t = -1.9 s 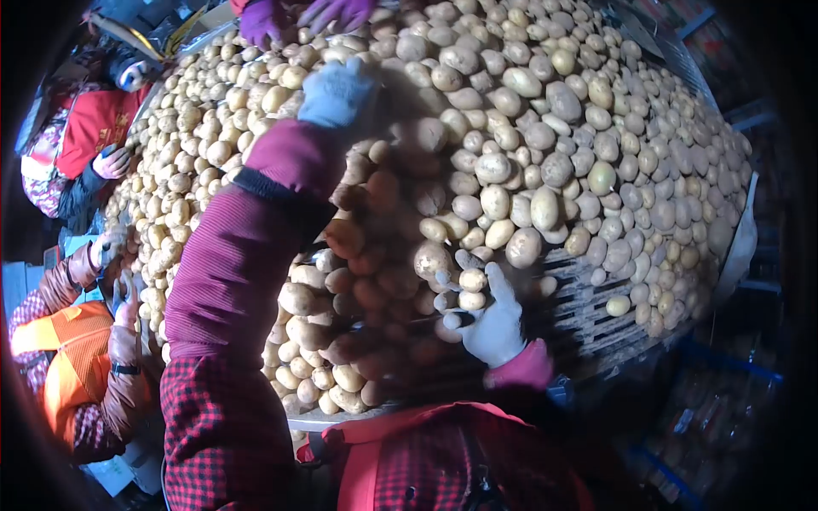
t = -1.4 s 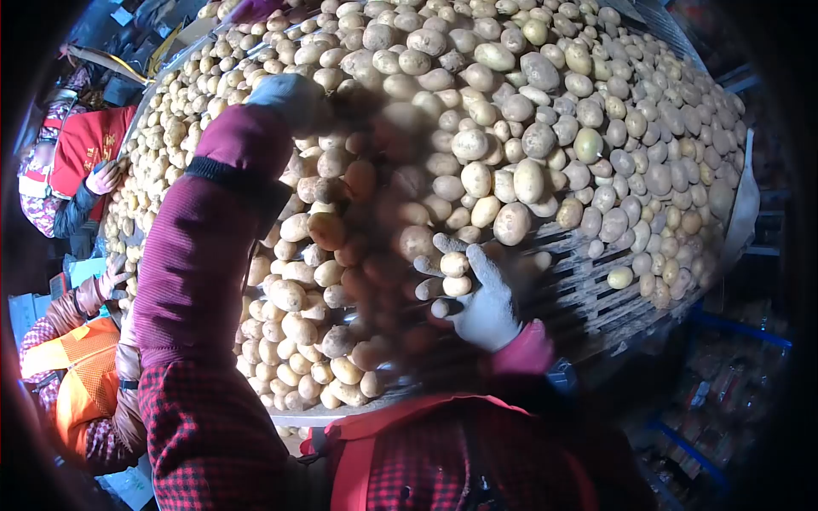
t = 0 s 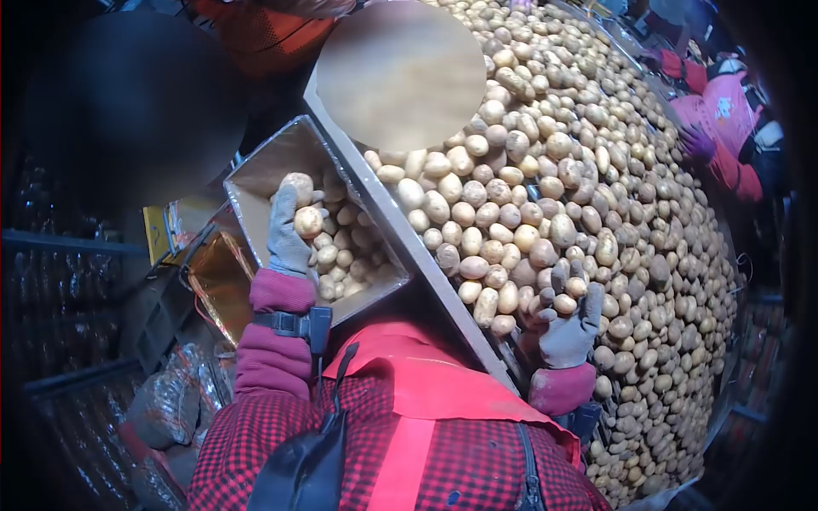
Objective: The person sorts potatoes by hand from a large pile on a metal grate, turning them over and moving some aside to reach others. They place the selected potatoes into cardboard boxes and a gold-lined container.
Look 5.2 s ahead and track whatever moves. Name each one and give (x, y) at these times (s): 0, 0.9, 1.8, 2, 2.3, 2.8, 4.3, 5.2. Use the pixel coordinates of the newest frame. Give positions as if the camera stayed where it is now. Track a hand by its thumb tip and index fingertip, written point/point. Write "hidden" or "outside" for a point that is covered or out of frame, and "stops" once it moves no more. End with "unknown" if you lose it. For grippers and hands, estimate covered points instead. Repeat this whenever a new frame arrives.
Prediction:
handful of small potatoes: (570, 295) (604, 335) (603, 332) (597, 329) (594, 328) (548, 268) (614, 332) (619, 357)
pair of tan potatoes: hidden hidden (634, 224) (629, 191) (492, 173) (232, 273) hidden hidden
left hand: (293, 187)/(309, 181) (649, 240)/(637, 240) (648, 231)/(655, 210) (645, 173)/(646, 168) (483, 130)/(503, 132) (209, 269)/(218, 258) (631, 214)/(634, 202) (619, 245)/(621, 238)
right hand: (596, 288)/(574, 264) (628, 333)/(613, 311) (625, 332)/(609, 307) (621, 327)/(607, 307) (615, 323)/(602, 307) (577, 255)/(548, 228) (630, 334)/(620, 308) (639, 357)/(635, 329)

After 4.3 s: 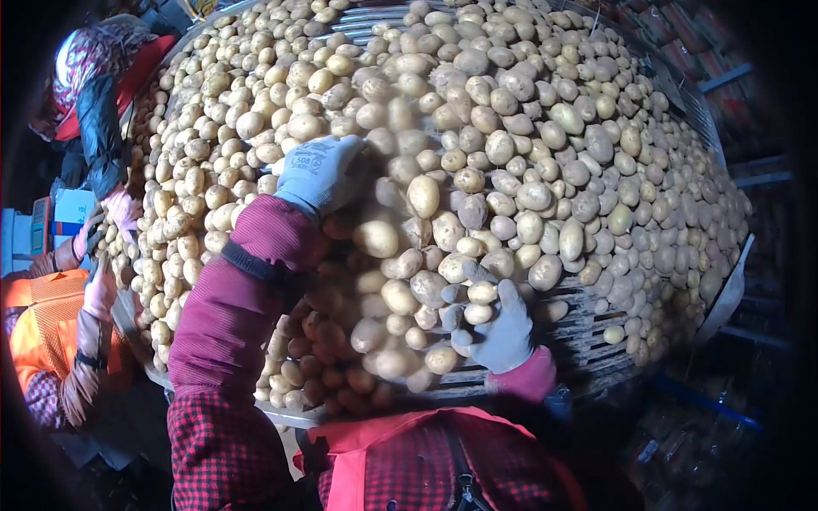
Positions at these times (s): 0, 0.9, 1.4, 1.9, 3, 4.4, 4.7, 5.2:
handful of small potatoes: (481, 303) (513, 320) (519, 314) (516, 313) (513, 319) stops
left hand: (366, 166)/(359, 146) (382, 227)/(380, 212) (308, 228)/(310, 207) (430, 267)/(428, 233) (365, 253)/(362, 244) (496, 217)/(510, 191) (439, 197)/(443, 174) (359, 156)/(353, 135)
right hand: (505, 279)/(464, 268) (544, 284)/(502, 276) (548, 284)/(512, 271) (542, 286)/(509, 275) (541, 293)/(505, 289) (532, 287)/(495, 280) (537, 297)/(507, 280) (538, 287)/(503, 276)

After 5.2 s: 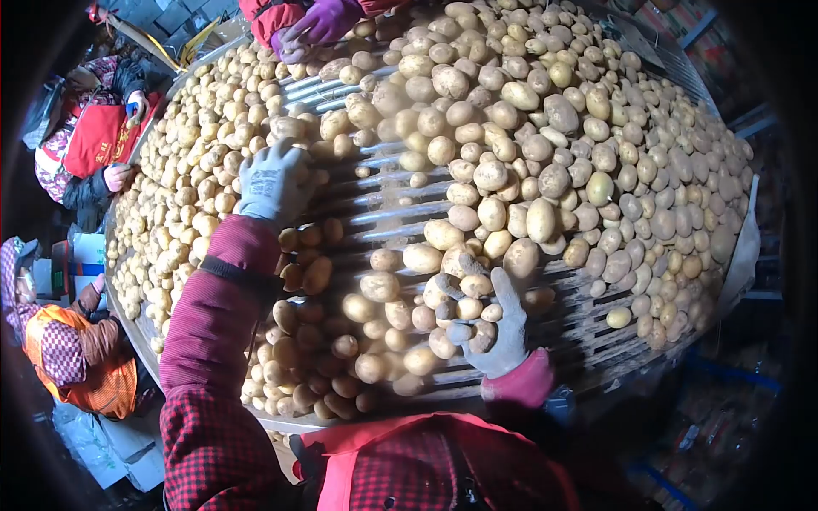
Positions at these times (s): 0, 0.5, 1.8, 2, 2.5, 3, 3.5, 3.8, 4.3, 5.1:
handful of small potatoes: (476, 309) (462, 314) (406, 345) (353, 377) (301, 452) (314, 467) (305, 478) (368, 438) (518, 381) (523, 370)
rough brown potato: hidden hidden (222, 344) (221, 401) (284, 498) outside hidden hidden hidden hidden
left hand: (312, 174)/(305, 156) (411, 122)/(429, 89) (214, 356)/(220, 322) (213, 413)/(214, 385) outside/(272, 492) outside outside (300, 453)/(273, 442) (286, 364)/(281, 344) (406, 396)/(416, 380)
right hand: (502, 272)/(463, 266) (487, 273)/(443, 275) (414, 307)/(376, 302) (340, 339)/(311, 342) (270, 436)/(263, 438) (285, 449)/(284, 462) (289, 475)/(282, 460) (360, 413)/(335, 410) (542, 357)/(513, 334) (544, 337)/(511, 327)

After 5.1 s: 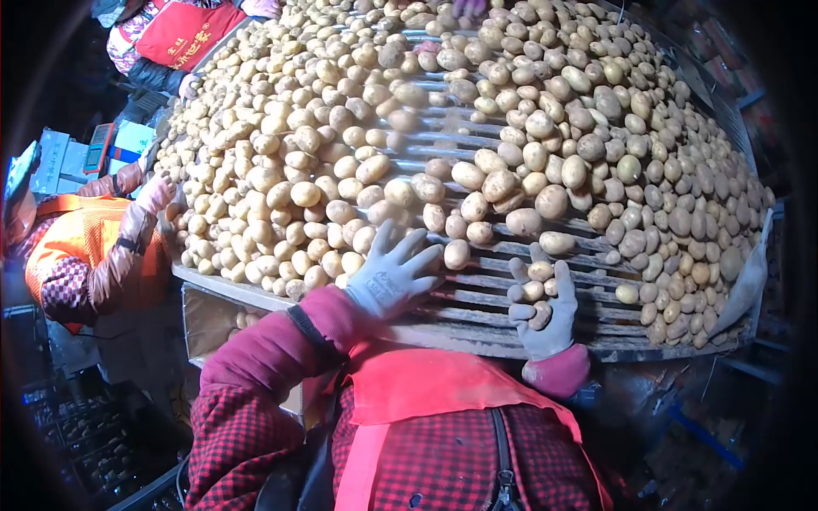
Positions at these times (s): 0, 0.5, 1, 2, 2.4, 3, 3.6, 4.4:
handful of small potatoes: (538, 291) (531, 275) (536, 274) (541, 279) (543, 282) (585, 279) (580, 268) (563, 285)
left hand: (421, 295)/(436, 281) (354, 196)/(362, 182) (274, 107)/(275, 88) (612, 230)/(624, 221) (532, 194)/(539, 167) (533, 149)/(555, 124) (595, 151)/(600, 126) (434, 142)/(436, 122)
right hand: (562, 261)/(535, 246) (553, 243)/(522, 235) (558, 248)/(529, 239) (570, 250)/(536, 245) (569, 254)/(534, 243) (608, 256)/(578, 244) (600, 258)/(573, 249) (584, 264)/(559, 256)

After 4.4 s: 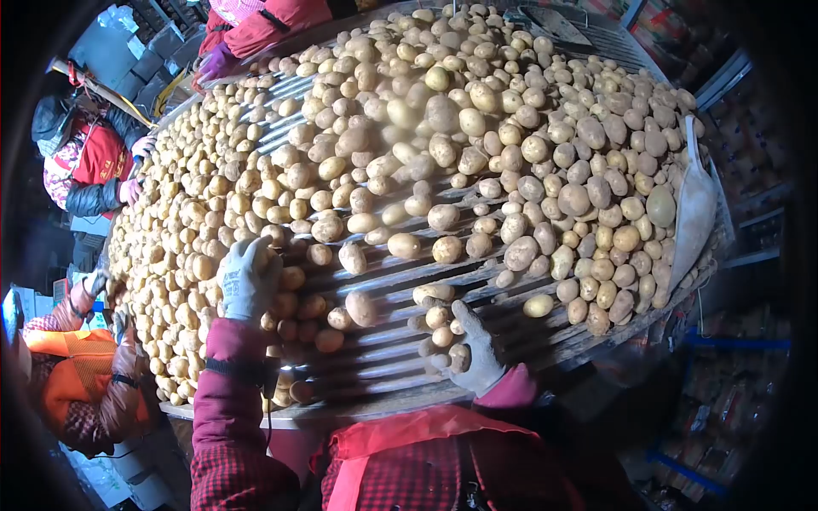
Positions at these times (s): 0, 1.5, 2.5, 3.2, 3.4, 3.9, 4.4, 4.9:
handful of small potatoes: (445, 336) (486, 317) (306, 405) (259, 463) (263, 474) (263, 470) (247, 466) (239, 451)
round pinkish potato: hidden hidden (237, 444) outside outside hidden hidden hidden
oval yellow potato: hidden hidden (215, 428) outside outside outside outside hidden
left hand: (274, 258)/(269, 240) (378, 185)/(377, 153) (202, 437)/(207, 411) outside/(260, 502) outside outside outside (194, 492)/(190, 494)
right hand: (459, 308)/(433, 308) (507, 286)/(472, 287) (291, 372)/(272, 384) (236, 453)/(246, 458) (239, 463)/(250, 471) (238, 462)/(250, 468) (221, 455)/(231, 459) (215, 435)/(227, 431)

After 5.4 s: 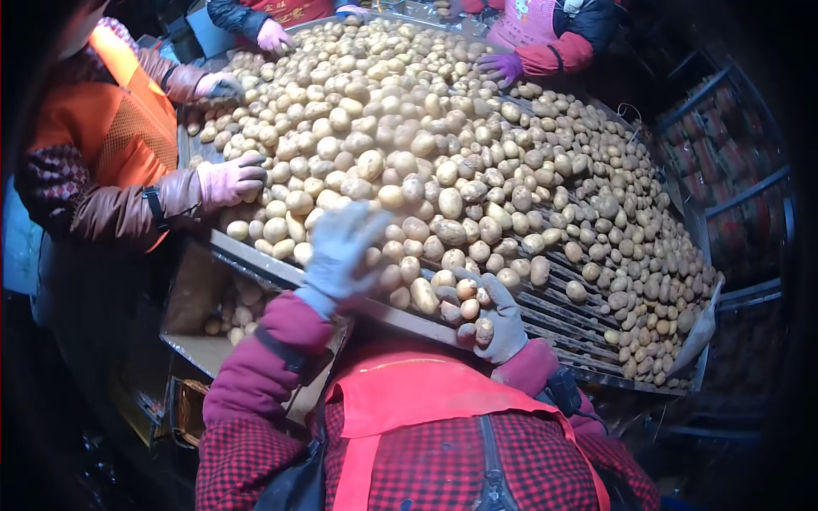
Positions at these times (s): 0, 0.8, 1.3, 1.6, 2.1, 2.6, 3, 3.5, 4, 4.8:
handful of small potatoes: (472, 308) (503, 266) (506, 262) (513, 255) (516, 256) (517, 253) (516, 252) (512, 253) (524, 249) (555, 247)
left hand: (382, 263)/(386, 218) (389, 140)/(395, 109) (382, 92)/(371, 71) (380, 93)/(373, 68) (451, 213)/(473, 191) (405, 114)/(412, 91) (356, 87)/(342, 71) (402, 184)/(407, 152) (342, 149)/(342, 124) (469, 196)/(477, 184)
right hand: (475, 304)/(459, 274) (520, 240)/(490, 236) (520, 244)/(495, 239) (530, 231)/(503, 226) (534, 230)/(508, 221) (532, 226)/(505, 220) (534, 226)/(506, 220) (532, 227)/(503, 221) (548, 222)/(517, 215) (577, 231)/(557, 218)

